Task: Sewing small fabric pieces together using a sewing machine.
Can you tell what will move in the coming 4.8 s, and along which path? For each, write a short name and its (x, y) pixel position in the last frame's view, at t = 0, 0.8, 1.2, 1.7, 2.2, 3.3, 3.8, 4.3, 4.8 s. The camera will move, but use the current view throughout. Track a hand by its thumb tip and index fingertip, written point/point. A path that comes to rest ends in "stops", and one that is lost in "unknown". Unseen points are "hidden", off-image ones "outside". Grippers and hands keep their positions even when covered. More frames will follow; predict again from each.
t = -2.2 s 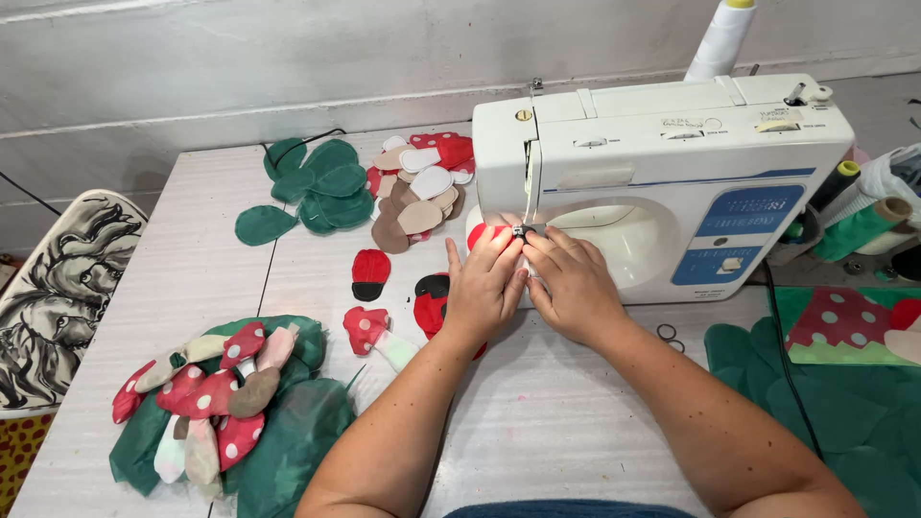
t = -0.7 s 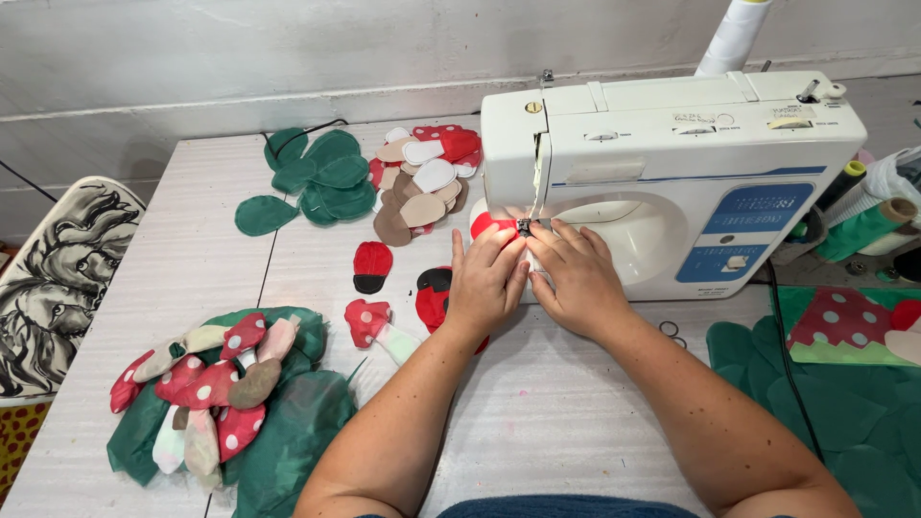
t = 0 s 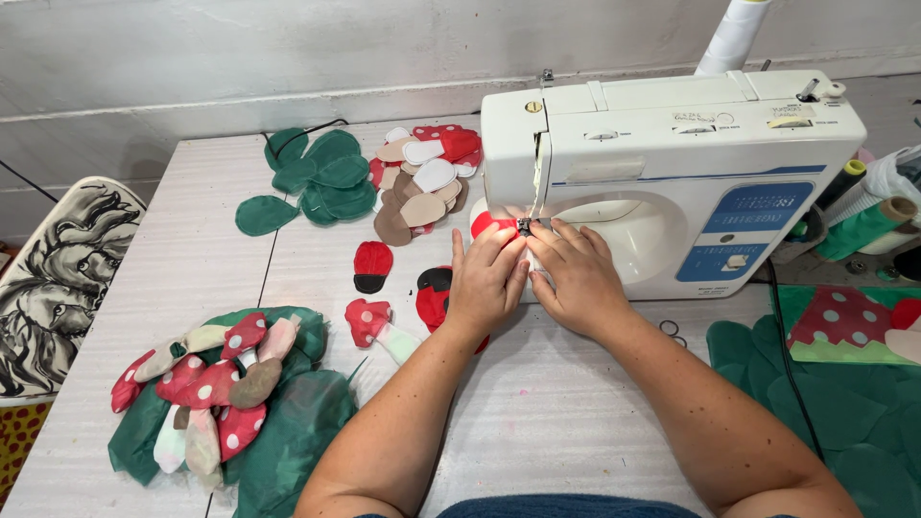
left hand: (527, 262)/(525, 239) (528, 263)/(525, 239) (528, 262)/(525, 239) (528, 263)/(522, 237) (528, 264)/(520, 237) (534, 262)/(513, 223) stops
right hand: (533, 274)/(528, 242) (533, 274)/(528, 241) (531, 274)/(528, 243) (532, 274)/(539, 251) (535, 265)/(543, 255) (535, 257)/(541, 250) (537, 256)/(541, 244) stops

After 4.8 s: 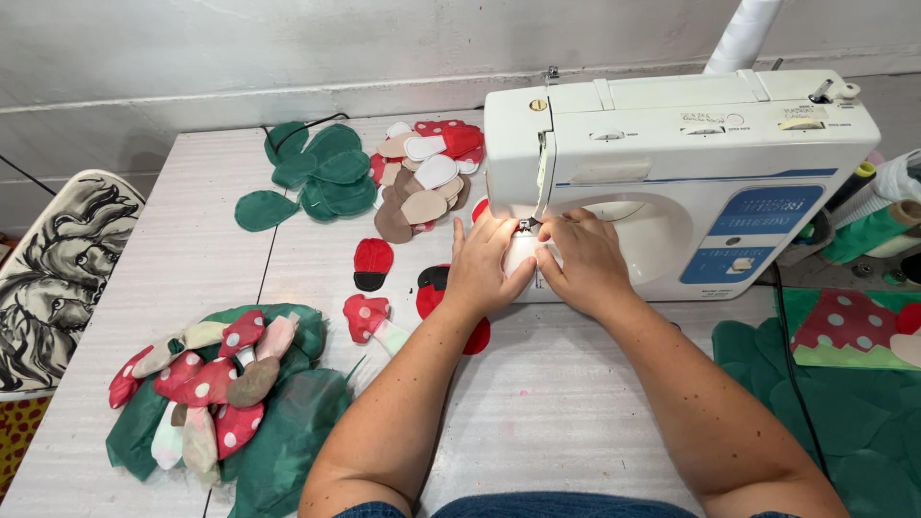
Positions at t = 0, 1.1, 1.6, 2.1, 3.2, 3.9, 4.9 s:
red and black fabric ladybug piece: (492, 216) (494, 217) (496, 217) (495, 216) (509, 239) stops
left hand: (533, 261)/(518, 223) (534, 263)/(513, 224) (534, 263)/(512, 223) (533, 262)/(512, 222) (516, 278)/(514, 228) stops
right hand: (539, 252)/(545, 240) (538, 251)/(542, 240) (574, 193)/(571, 185) (560, 186)/(555, 178) (511, 284)/(504, 250) (509, 291)/(507, 252) (511, 297)/(507, 251)

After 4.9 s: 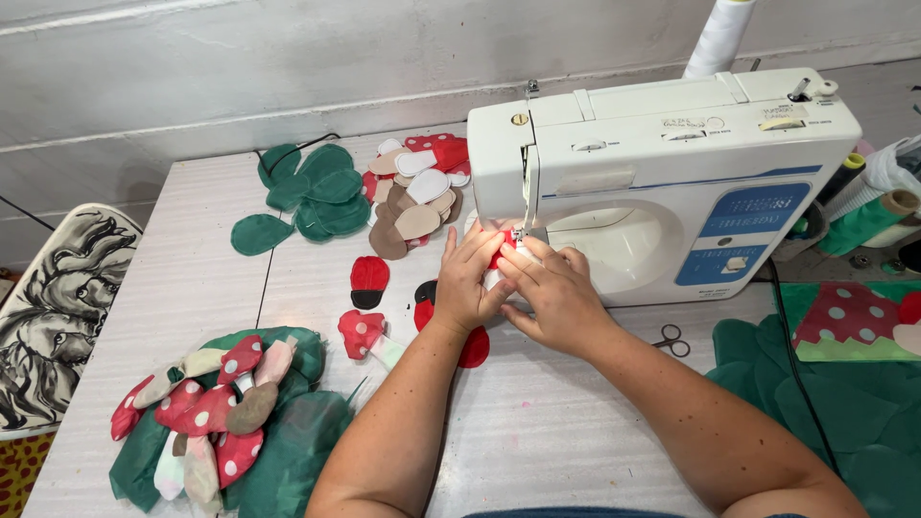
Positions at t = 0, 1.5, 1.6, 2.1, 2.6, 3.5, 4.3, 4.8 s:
left hand: (517, 289)/(503, 236) (512, 289)/(499, 258) (512, 288)/(499, 257) (514, 286)/(501, 255) stops

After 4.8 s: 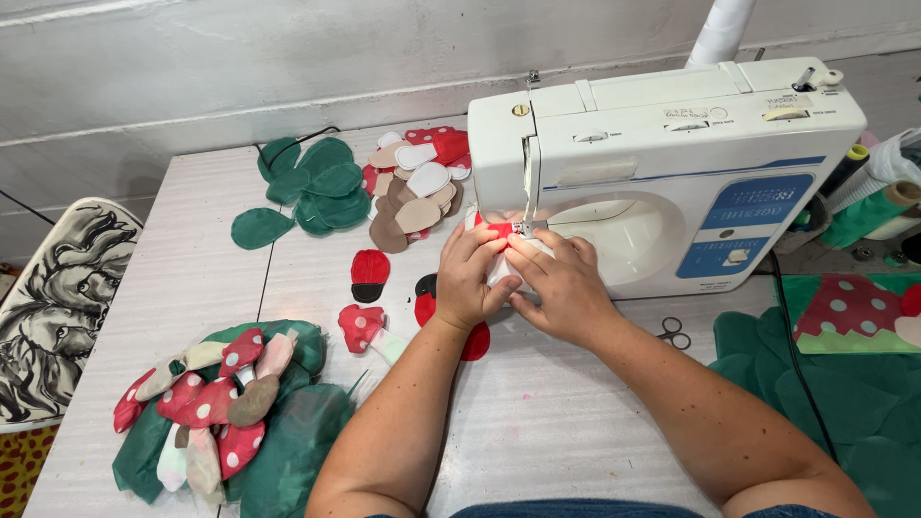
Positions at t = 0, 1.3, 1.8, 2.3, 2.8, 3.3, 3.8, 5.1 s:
right hand: (514, 297)/(504, 251) (510, 298)/(499, 254) (510, 297)/(501, 253) (511, 296)/(502, 252) (514, 296)/(504, 254) (515, 296)/(506, 253) (514, 300)/(508, 264) (532, 260)/(537, 243)

